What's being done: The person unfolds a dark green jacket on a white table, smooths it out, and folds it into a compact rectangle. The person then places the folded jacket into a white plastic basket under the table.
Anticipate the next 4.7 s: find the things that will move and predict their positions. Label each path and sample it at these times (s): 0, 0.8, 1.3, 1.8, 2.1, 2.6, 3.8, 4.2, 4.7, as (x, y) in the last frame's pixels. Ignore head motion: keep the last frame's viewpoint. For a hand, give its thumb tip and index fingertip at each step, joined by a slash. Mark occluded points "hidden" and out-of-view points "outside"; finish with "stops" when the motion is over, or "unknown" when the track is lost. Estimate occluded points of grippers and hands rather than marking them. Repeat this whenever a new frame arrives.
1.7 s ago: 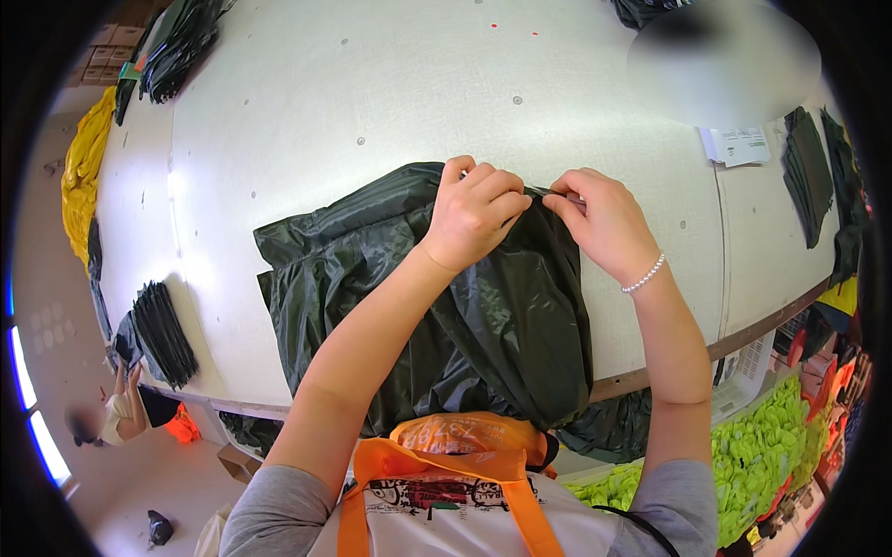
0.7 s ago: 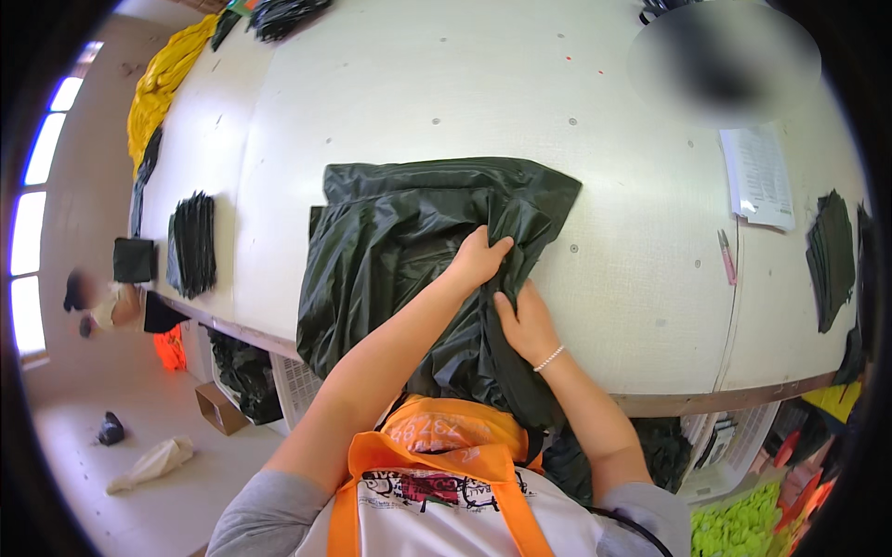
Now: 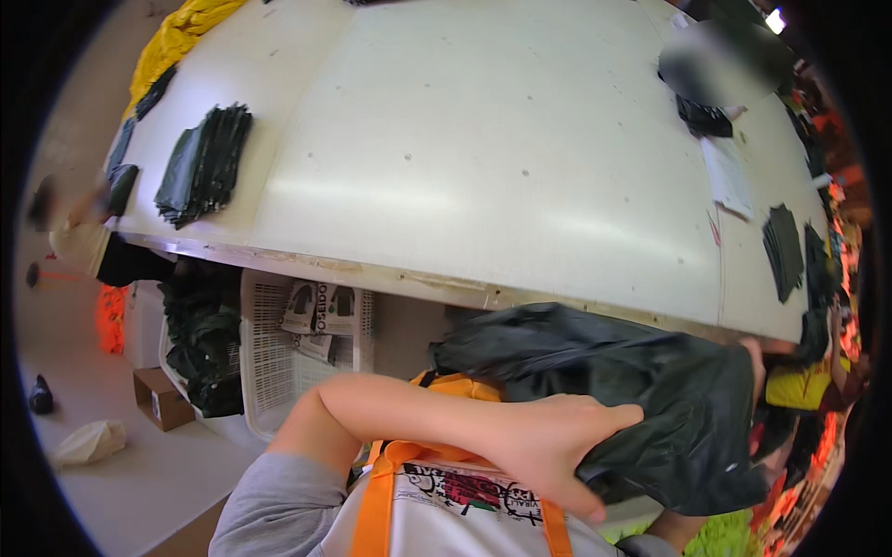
dark green rain jacket: hidden (661, 106) (545, 108) (517, 172) (519, 154) (523, 156) (516, 170) stops
green fabric strip with white tags: hidden (364, 134) (364, 134) (364, 134) (364, 134) (435, 166) (424, 175) (437, 180) (441, 178)

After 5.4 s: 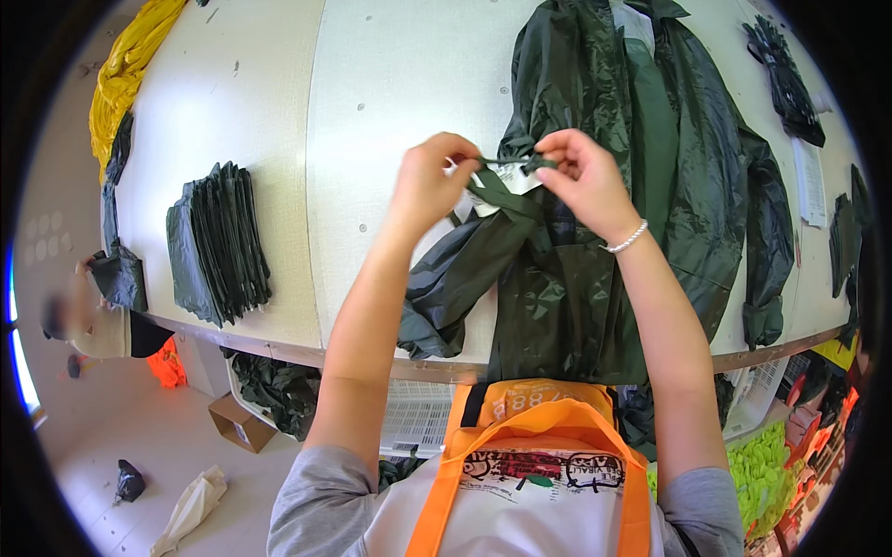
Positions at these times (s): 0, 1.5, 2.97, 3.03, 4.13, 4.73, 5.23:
green fabric strip with white tags: (507, 174) (581, 167) (778, 423) (781, 429) (639, 445) hidden hidden
left hand: (472, 164)/(471, 156) (455, 137)/(464, 142) (720, 421)/(729, 396) (717, 415)/(720, 408) (630, 441)/(628, 434) (628, 440)/(625, 435) (622, 434)/(621, 427)
right hand: (537, 175)/(537, 155) (691, 183)/(667, 176) (798, 460)/(783, 467) (823, 459)/(815, 463) (641, 446)/(639, 445) (604, 457)/(595, 448) (591, 448)/(584, 440)

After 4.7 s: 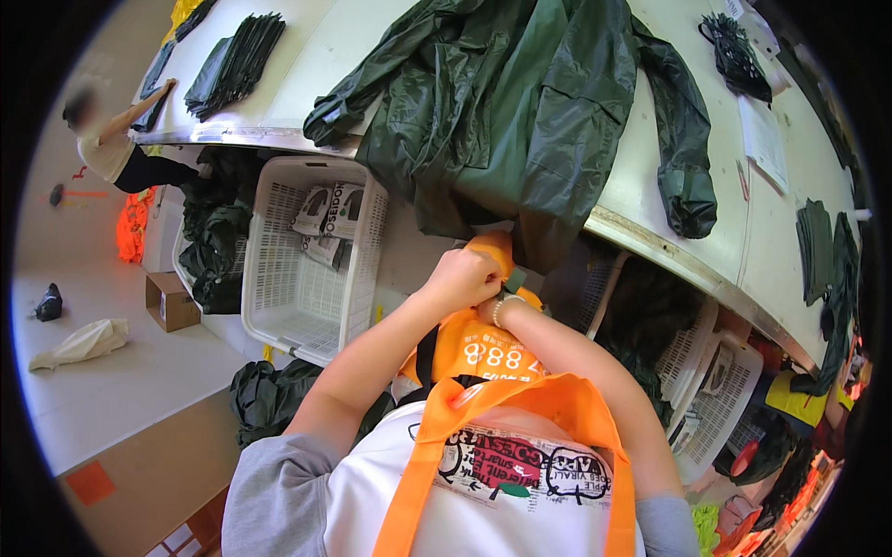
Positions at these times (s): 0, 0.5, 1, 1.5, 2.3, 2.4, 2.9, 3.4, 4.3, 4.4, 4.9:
dark green rain jacket: (505, 104) (505, 104) (505, 104) (505, 104) (505, 104) (505, 104) (520, 89) (529, 94) (531, 87) (532, 91) (535, 98)
green fabric strip with white tags: hidden hidden (497, 242) (440, 192) (440, 192) (440, 192) (440, 192) (440, 192) hidden hidden hidden
left hand: (494, 283)/(492, 278) (486, 269)/(487, 261) (474, 231)/(474, 225) (462, 194)/(462, 188) (416, 96)/(399, 72) (416, 95)/(401, 72) (411, 90)/(404, 82) (468, 130)/(466, 133) (496, 141)/(501, 149) (500, 144)/(504, 151) (500, 145)/(508, 152)
right hand: (461, 307)/(456, 305) (447, 290)/(443, 286) (508, 260)/(508, 251) (451, 260)/(454, 261) (569, 119)/(580, 111) (489, 118)/(501, 118) (515, 109)/(515, 117) (585, 162)/(604, 142) (552, 148)/(560, 161) (527, 163)/(550, 159) (640, 158)/(641, 168)

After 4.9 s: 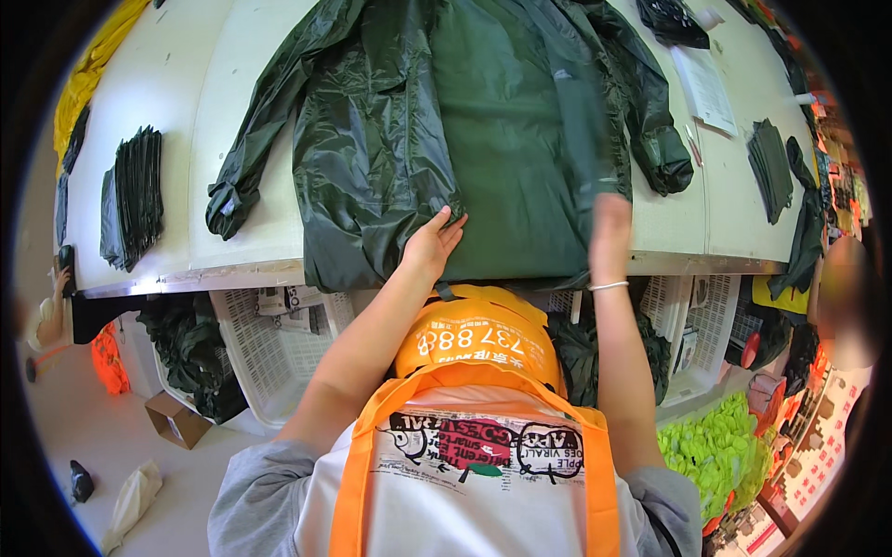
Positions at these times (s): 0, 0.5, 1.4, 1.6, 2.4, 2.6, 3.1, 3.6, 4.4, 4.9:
dark green rain jacket: (463, 132) (462, 134) (463, 138) (467, 139) (466, 143) (467, 145) (465, 147) (454, 133) (458, 118) (445, 99)
left hand: (445, 209)/(454, 209) (473, 207)/(480, 209) (479, 210)/(483, 214) (479, 212)/(483, 216) (469, 225)/(475, 228) (469, 226)/(474, 229) (469, 233)/(462, 232) (471, 307)/(468, 313) (424, 163)/(420, 162) (426, 29)/(414, 41)
right hand: (602, 199)/(602, 201) (504, 221)/(507, 215) (487, 234)/(497, 235) (485, 240)/(491, 241) (493, 236)/(496, 239) (489, 235)/(491, 239) (488, 234)/(489, 237) (474, 114)/(469, 110) (451, 17)/(454, 18) (433, 27)/(435, 24)

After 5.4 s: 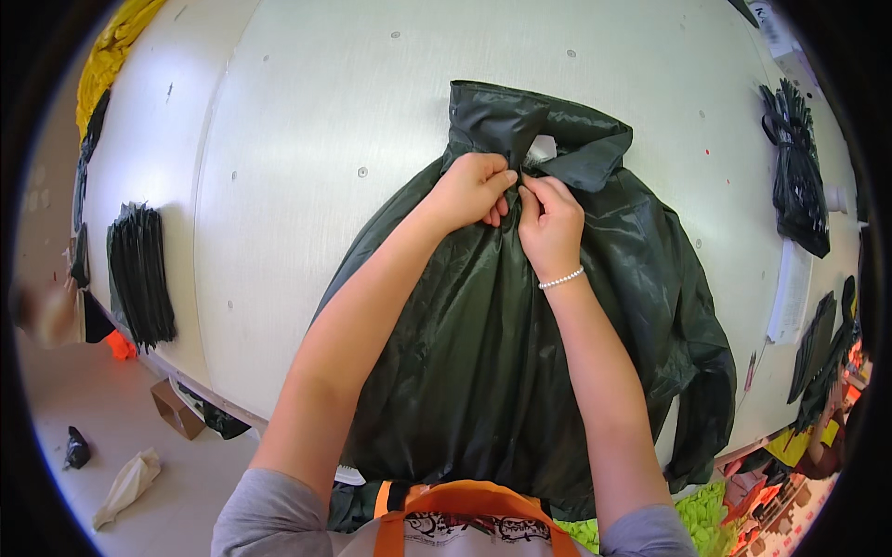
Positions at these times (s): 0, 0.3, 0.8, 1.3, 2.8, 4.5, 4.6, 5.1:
dark green rain jacket: (513, 306) (507, 336) (509, 352) (513, 344) (513, 305) (489, 336) (489, 336) (480, 329)
left hand: (515, 175)/(504, 194) (522, 181)/(498, 193) (524, 303)/(506, 328) (396, 334)/(335, 303) (362, 332)/(341, 300) (309, 320)/(285, 321) (335, 321)/(308, 316) (486, 320)/(471, 339)
right hand: (526, 189)/(525, 180) (539, 227)/(536, 204) (518, 329)/(522, 319) (569, 321)/(568, 315) (614, 55)/(615, 55) (683, 365)/(687, 359) (651, 366)/(656, 357) (490, 344)/(492, 337)

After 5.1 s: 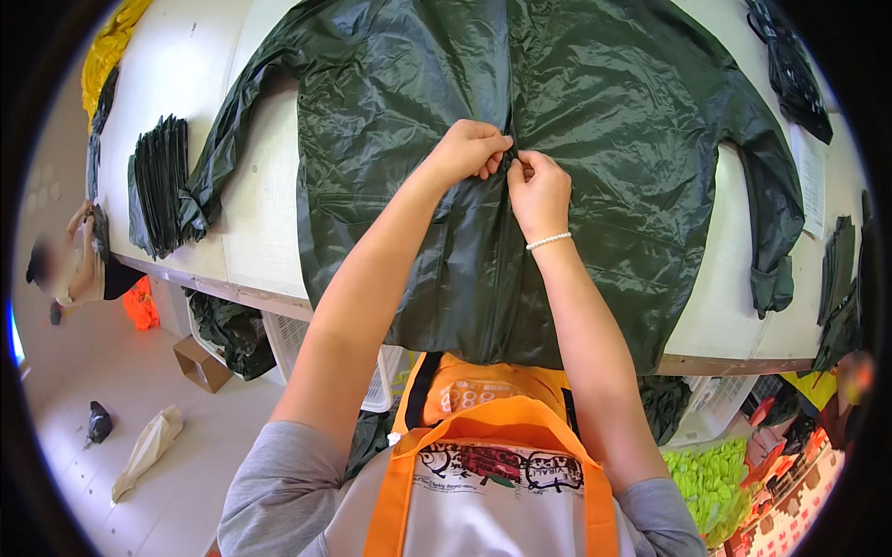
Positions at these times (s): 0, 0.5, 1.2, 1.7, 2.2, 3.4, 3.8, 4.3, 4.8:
dark green rain jacket: (505, 160) (503, 158) (526, 160) (532, 149) (533, 162) (530, 230) (527, 258) (527, 258) (518, 169)
left hand: (509, 139)/(497, 159) (499, 128)/(497, 143) (371, 204)/(333, 179) (537, 163)/(515, 174) (537, 149)/(530, 170) (532, 273)/(521, 290) (459, 309)/(440, 277) (449, 323)/(428, 292) (444, 344)/(422, 309)
right hand: (516, 161)/(517, 157) (500, 158)/(510, 157) (671, 219)/(697, 193) (542, 184)/(551, 176) (533, 178)/(541, 179) (522, 293)/(532, 296) (568, 308)/(591, 284) (586, 347)/(608, 318) (774, 262)/(776, 256)

